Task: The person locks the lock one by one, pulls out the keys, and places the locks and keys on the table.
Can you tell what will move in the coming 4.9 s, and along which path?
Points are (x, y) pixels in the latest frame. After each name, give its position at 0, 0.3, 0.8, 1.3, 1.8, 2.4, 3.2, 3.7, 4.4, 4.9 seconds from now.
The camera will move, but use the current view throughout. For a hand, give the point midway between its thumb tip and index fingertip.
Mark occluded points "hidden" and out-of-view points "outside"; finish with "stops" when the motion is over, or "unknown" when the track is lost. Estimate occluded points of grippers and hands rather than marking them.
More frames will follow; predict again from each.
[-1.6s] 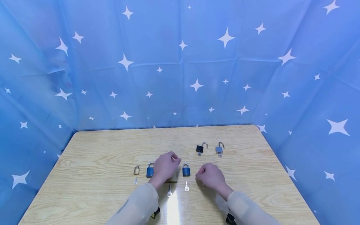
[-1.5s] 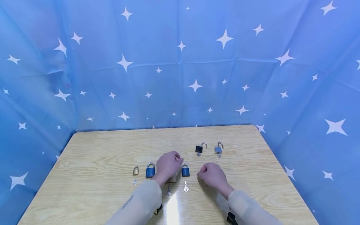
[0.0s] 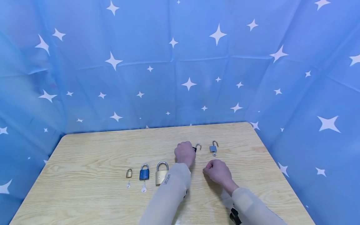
black padlock: (195, 149) (194, 150) (193, 153) (188, 149) (183, 161) (181, 166) (183, 168) (184, 169) (182, 167) (179, 164)
left hand: (195, 151) (195, 151) (196, 154) (191, 152) (186, 161) (185, 166) (188, 169) (189, 169) (187, 167) (184, 164)
right hand: (211, 172) (211, 172) (209, 171) (205, 166) (197, 153) (192, 153) (187, 157) (187, 160) (189, 159) (184, 173)

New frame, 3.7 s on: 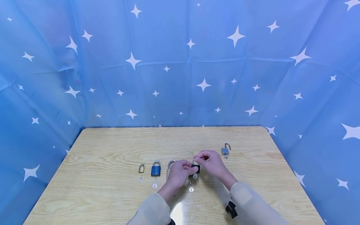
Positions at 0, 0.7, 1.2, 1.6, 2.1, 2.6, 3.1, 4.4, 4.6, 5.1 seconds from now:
black padlock: (195, 168) (194, 166) (191, 163) (192, 163) (191, 163) (192, 162) (191, 160) (202, 171) stops
small silver key: (195, 176) (195, 174) (193, 170) (194, 170) (193, 171) (194, 170) (197, 171) (211, 166) stops
left hand: (200, 169) (199, 167) (196, 164) (197, 164) (196, 164) (196, 163) (196, 161) (207, 172) stops
right hand: (199, 160) (201, 159) (195, 173) (198, 170) (198, 171) (199, 171) (204, 174) (218, 169) stops

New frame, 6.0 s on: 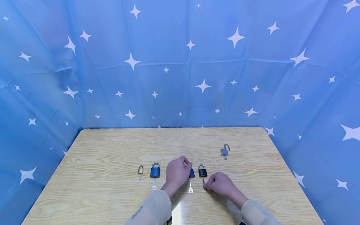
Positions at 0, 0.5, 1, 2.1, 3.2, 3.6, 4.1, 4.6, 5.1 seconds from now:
light blue padlock: (224, 151) (224, 151) (224, 151) (224, 152) (222, 153) (213, 155) (199, 164) (198, 166) (199, 167)
small silver key: (226, 157) (226, 157) (226, 157) hidden hidden hidden (201, 172) (200, 174) (199, 174)
left hand: (194, 164) (193, 166) (193, 167) (197, 171) (195, 172) (195, 167) (198, 154) (201, 157) (203, 158)
right hand: (211, 188) (212, 189) (213, 188) (230, 155) (226, 158) (217, 158) (202, 166) stops

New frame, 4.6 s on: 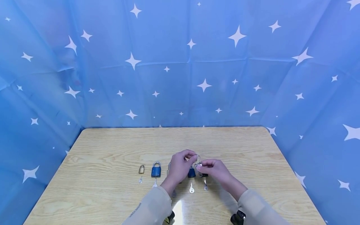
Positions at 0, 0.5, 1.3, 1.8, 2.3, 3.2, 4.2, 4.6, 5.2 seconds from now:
light blue padlock: (199, 166) (200, 166) (200, 161) (199, 162) (199, 161) (202, 160) (210, 160) (213, 167) (216, 170)
small silver key: (201, 174) (200, 174) (200, 168) (200, 169) (199, 169) (201, 173) (209, 178) (215, 182) (216, 185)
left hand: (202, 156) (204, 158) (206, 173) (206, 172) (204, 172) (206, 174) (214, 182) (218, 188) (221, 190)
right hand: (202, 167) (202, 167) (204, 161) (203, 161) (203, 162) (205, 159) (216, 159) (219, 168) (222, 171)

